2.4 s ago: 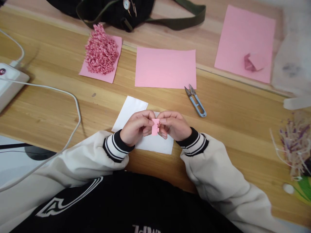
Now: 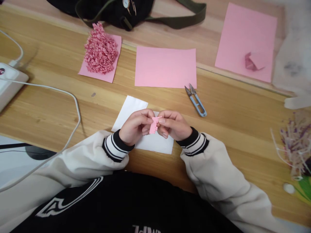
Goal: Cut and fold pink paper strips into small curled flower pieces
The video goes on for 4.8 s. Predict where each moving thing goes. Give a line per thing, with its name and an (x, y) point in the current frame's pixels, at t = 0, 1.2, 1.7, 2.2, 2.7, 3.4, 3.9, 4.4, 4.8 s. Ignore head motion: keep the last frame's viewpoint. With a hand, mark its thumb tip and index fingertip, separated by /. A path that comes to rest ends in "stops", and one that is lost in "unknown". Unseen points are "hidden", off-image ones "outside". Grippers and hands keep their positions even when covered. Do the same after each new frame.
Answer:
small fringed pink paper strip: (154, 125) (163, 126) (160, 125) (156, 124) (156, 125) (156, 125) (152, 124) stops
left hand: (154, 121)/(151, 124) (160, 121)/(159, 127) (162, 121)/(158, 127) (157, 121)/(150, 124) (156, 122)/(150, 124) (156, 121)/(151, 124) (153, 121)/(150, 123) stops
right hand: (159, 120)/(159, 125) (163, 118)/(164, 123) (161, 117)/(162, 124) (163, 117)/(157, 120) (159, 119)/(158, 122) (158, 119)/(159, 122) (161, 119)/(158, 121) (160, 118)/(159, 123) (158, 118)/(158, 123)

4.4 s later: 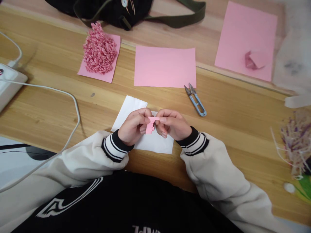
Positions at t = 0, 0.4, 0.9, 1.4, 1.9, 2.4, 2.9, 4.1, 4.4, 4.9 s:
left hand: (151, 121)/(147, 123) (150, 122)/(147, 124) (150, 121)/(148, 124) (149, 121)/(148, 124) (149, 121)/(147, 123) (149, 121)/(147, 124) (149, 121)/(148, 124) (152, 112)/(147, 124) (154, 113)/(148, 123) (155, 117)/(149, 123)

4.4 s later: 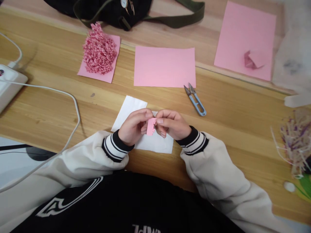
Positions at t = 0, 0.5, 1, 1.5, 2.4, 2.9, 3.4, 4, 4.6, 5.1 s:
small fringed pink paper strip: (151, 126) (151, 126) (151, 126) (151, 126) (151, 127) (151, 127) (151, 126) (151, 126) (151, 127) (157, 126)
left hand: (154, 113)/(148, 123) (155, 117)/(149, 123) (155, 118)/(149, 124) (154, 118)/(148, 123) (155, 118)/(149, 124) (155, 118)/(149, 124) (155, 118)/(149, 124) (155, 117)/(149, 124) (155, 118)/(149, 124) (157, 118)/(152, 124)

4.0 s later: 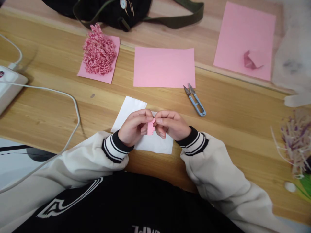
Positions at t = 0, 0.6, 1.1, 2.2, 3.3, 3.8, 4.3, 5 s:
small fringed pink paper strip: (151, 127) (151, 128) (157, 126) (151, 114) (139, 120) (138, 125) stops
left hand: (155, 118)/(149, 125) (154, 118)/(148, 124) (157, 119)/(152, 125) (148, 110)/(145, 117) (132, 116)/(132, 123) (132, 114)/(133, 119) (132, 115)/(130, 123) (133, 116)/(131, 122)
right hand: (156, 119)/(156, 125) (155, 120)/(158, 126) (159, 118)/(161, 124) (152, 125)/(151, 124) (133, 121)/(138, 125) (133, 126)/(136, 129) (135, 129)/(137, 130) (138, 130)/(138, 129)

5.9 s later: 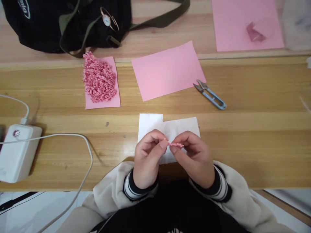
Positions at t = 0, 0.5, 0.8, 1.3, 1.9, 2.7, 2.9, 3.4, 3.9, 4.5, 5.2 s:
left hand: (167, 140)/(166, 143) (168, 141)/(167, 142) (168, 139)/(166, 144) (168, 140)/(166, 144) (169, 140)/(168, 144) (169, 142)/(168, 144) (169, 141)/(167, 144) (171, 142)/(171, 145) (171, 143)/(171, 145) (162, 137)/(165, 146) (162, 136)/(164, 146)

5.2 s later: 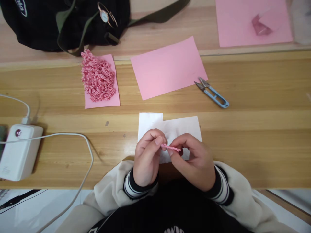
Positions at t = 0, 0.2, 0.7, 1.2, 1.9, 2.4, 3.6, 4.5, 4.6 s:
left hand: (161, 136)/(163, 146) (163, 136)/(164, 145) (164, 135)/(164, 145) (164, 136)/(163, 145) (162, 135)/(162, 145) (158, 134)/(163, 145) (159, 136)/(164, 147) (165, 137)/(165, 146) (166, 139)/(165, 145)

